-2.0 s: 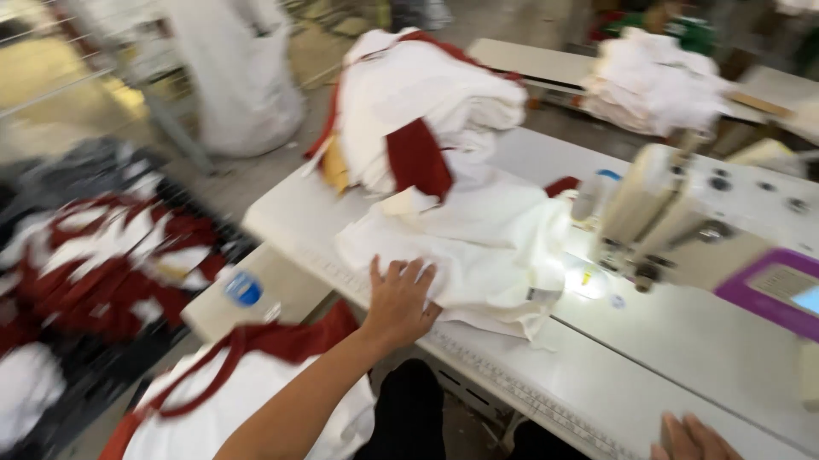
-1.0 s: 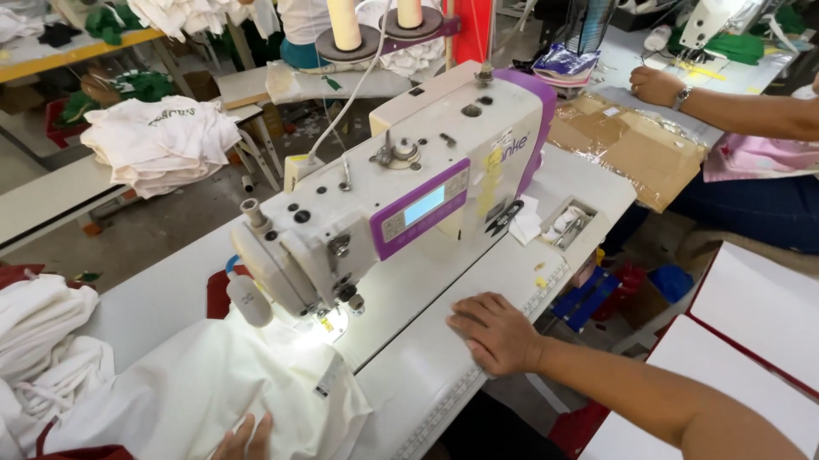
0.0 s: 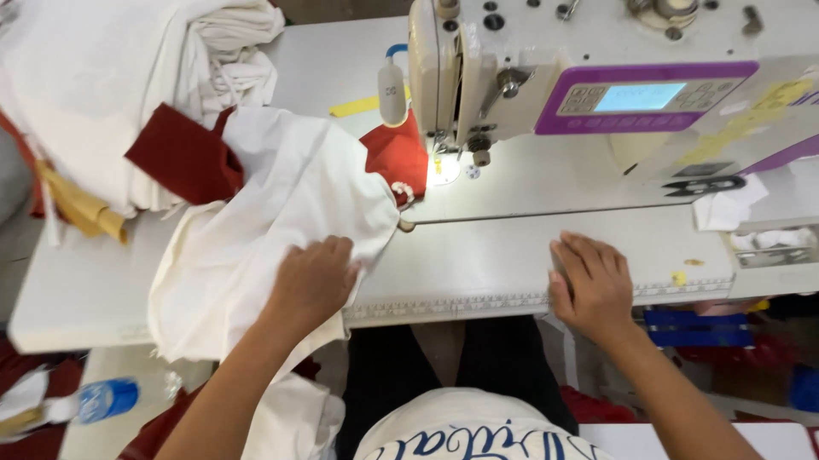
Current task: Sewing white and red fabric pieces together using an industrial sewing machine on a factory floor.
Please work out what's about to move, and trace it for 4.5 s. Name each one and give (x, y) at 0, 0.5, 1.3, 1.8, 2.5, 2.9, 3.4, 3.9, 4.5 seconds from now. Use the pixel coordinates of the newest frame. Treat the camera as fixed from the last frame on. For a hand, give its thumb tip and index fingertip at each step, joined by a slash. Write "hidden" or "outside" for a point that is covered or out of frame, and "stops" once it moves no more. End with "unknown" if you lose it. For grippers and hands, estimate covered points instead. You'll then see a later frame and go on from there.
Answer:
white shirt with red sleeves: (275, 217) (294, 215) (279, 195) (288, 185) (289, 180) (297, 169) (299, 160) (295, 163) (294, 156)
left hand: (356, 268)/(340, 247) (409, 215)/(400, 176) (418, 202)/(417, 196) (417, 194)/(419, 193) (413, 178)/(407, 189) (417, 178)/(413, 193) (421, 176)/(415, 192) (410, 179)/(416, 185) (408, 170)/(401, 186)
right hand: (552, 272)/(555, 244) (550, 262)/(548, 241) (450, 190)/(455, 187) (441, 195)/(447, 195) (448, 206)/(434, 201) (447, 197)/(432, 194) (443, 198)/(429, 194) (446, 190)/(442, 193) (454, 190)/(456, 197)

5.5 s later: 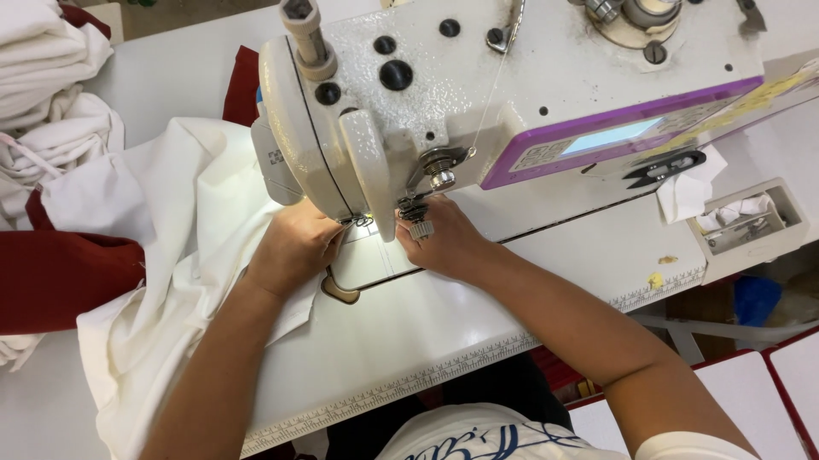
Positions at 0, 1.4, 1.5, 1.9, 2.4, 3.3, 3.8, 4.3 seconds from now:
white shirt with red sleeves: (186, 249) (214, 301) (217, 298) (189, 315) (191, 298) (193, 269) (196, 264) (195, 298)
left hand: (330, 221)/(328, 237) (360, 313)/(383, 293) (361, 313)/(383, 292) (370, 310)/(379, 296) (360, 277)/(372, 268) (357, 246)/(356, 260) (349, 236)/(347, 253) (355, 233)/(355, 244)
right hand: (401, 221)/(416, 235) (392, 265)/(374, 266) (394, 263)/(371, 262) (380, 254)/(358, 246) (399, 275)/(379, 267) (399, 259)/(402, 247) (415, 253)/(425, 257) (407, 252)/(411, 253)

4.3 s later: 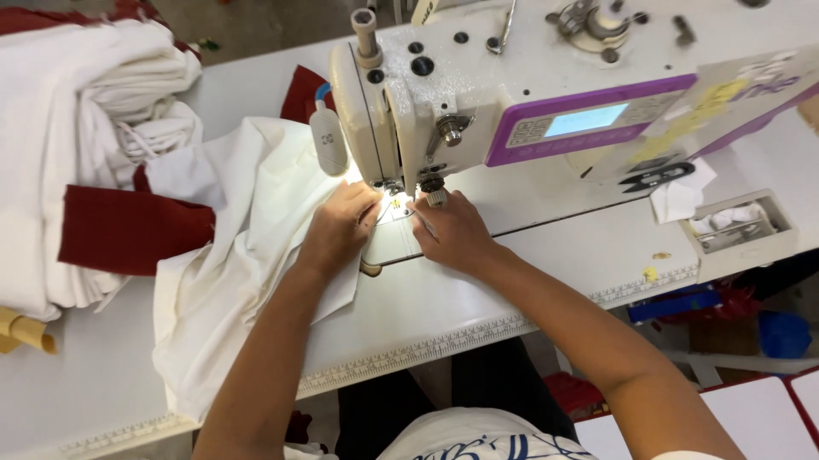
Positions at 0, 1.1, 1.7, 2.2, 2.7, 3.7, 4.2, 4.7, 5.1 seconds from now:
white shirt with red sleeves: (250, 236) (259, 300) (301, 250) (286, 244) (275, 245) (285, 244) (284, 243) (283, 242) (272, 218)
left hand: (374, 200)/(374, 208) (351, 308)/(366, 289) (415, 238)/(416, 227) (391, 234)/(396, 224) (385, 232)/(390, 219) (388, 231)/(382, 232) (385, 228)/(376, 236) (380, 222)/(367, 235) (388, 202)/(368, 223)
right hand: (415, 216)/(418, 218) (385, 287)/(375, 298) (431, 269)/(419, 235) (424, 230)/(400, 220) (416, 230)/(395, 219) (422, 232)/(435, 238) (422, 244)/(434, 247) (415, 247)/(421, 246) (422, 225)/(431, 225)

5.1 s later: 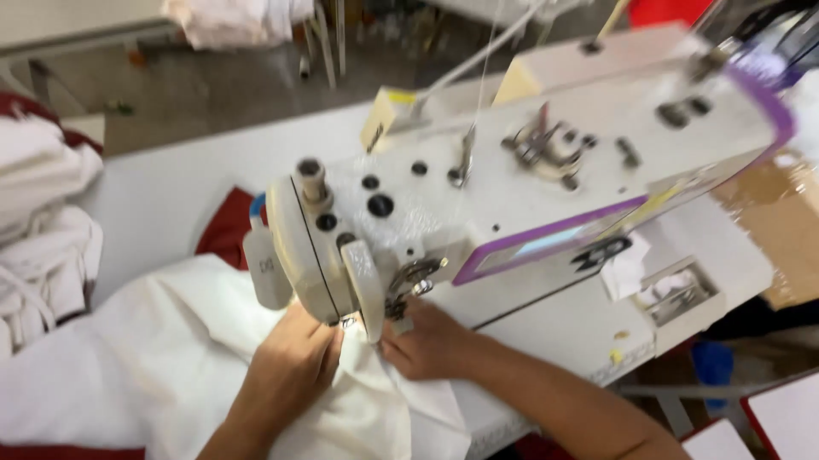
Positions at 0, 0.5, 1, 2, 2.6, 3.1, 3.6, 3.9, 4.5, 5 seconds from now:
white shirt with red sleeves: (192, 371) (194, 385) (168, 395) (171, 371) (189, 367) (212, 432) (195, 444) (189, 450) (191, 441) (236, 401)
left hand: (340, 328)/(318, 357) (334, 340)/(335, 338) (335, 351)/(313, 356) (320, 355)/(309, 362) (320, 348)/(312, 361) (308, 353)/(308, 344) (266, 358)/(277, 346) (253, 362)/(261, 350) (240, 343)/(247, 341) (233, 347)/(246, 324)
right hand: (379, 342)/(390, 339) (383, 344)/(364, 318) (344, 415)/(318, 400) (353, 407)/(343, 393) (362, 404)/(356, 388) (352, 392)/(351, 374) (381, 359)/(376, 357) (370, 384)/(375, 355) (382, 363)/(364, 343) (392, 348)/(372, 338)

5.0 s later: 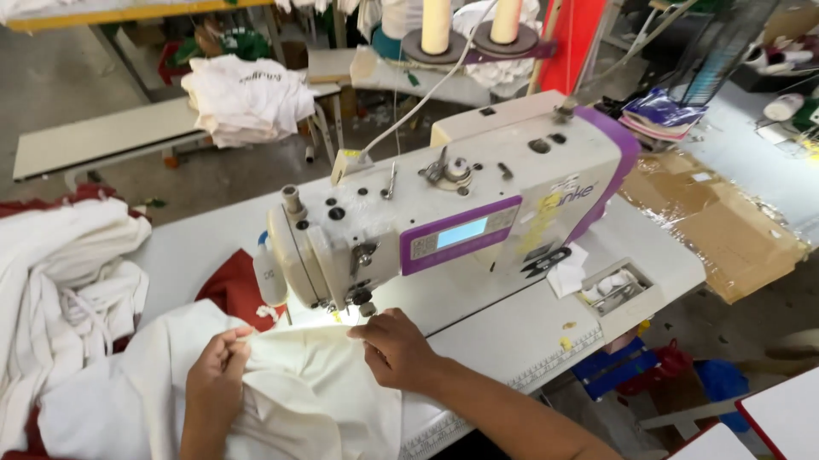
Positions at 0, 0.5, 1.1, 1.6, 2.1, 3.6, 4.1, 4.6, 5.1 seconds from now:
white shirt with red sleeves: (243, 390) (252, 386) (290, 352) (293, 352) (196, 432) (293, 358) (194, 439) (191, 436) (257, 370)
left hand: (242, 351)/(252, 335) (212, 383)/(217, 365) (324, 361)/(328, 343) (332, 369)/(335, 345) (331, 364)/(332, 348) (334, 390)/(335, 364) (329, 371)/(333, 357) (328, 367)/(331, 355) (343, 359)/(344, 344)
right hand: (367, 344)/(350, 336) (361, 345)/(357, 348) (360, 351)/(366, 362) (355, 351)/(369, 360) (347, 361)/(349, 354) (362, 347)/(366, 349) (351, 376)/(345, 369) (346, 366)/(340, 360) (352, 363)/(361, 363)

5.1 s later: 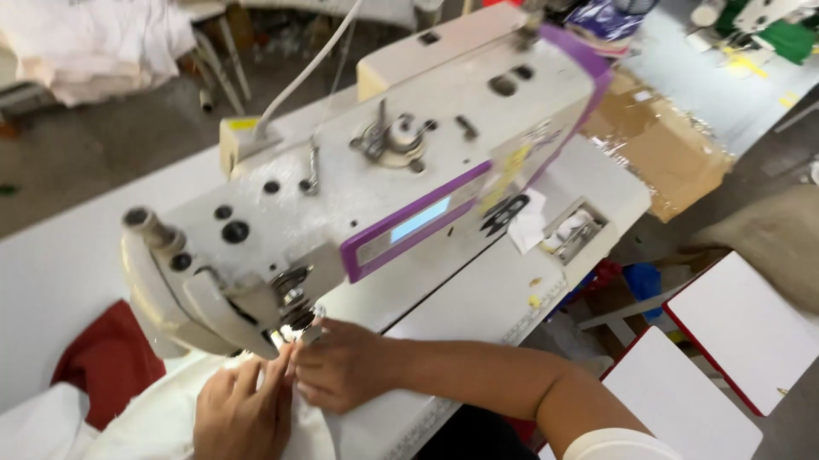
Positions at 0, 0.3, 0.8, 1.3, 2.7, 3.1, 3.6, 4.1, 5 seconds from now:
white shirt with red sleeves: (166, 422) (166, 407) (160, 418) (152, 426) outside outside outside outside (178, 398)
left hand: (284, 369)/(282, 352) (284, 360)/(276, 335) (280, 366)/(254, 341) (268, 365)/(245, 351) (282, 380)/(276, 361) (277, 378)/(270, 371) (273, 378)/(267, 378) (269, 375)/(266, 373) (275, 364)/(265, 381)
right hand: (295, 381)/(307, 374) (298, 384)/(313, 379) (302, 388)/(311, 383) (301, 386)/(304, 382) (293, 373)/(295, 366) (296, 369)/(292, 363) (296, 369)/(285, 363) (300, 371)/(282, 362) (309, 371)/(314, 363)

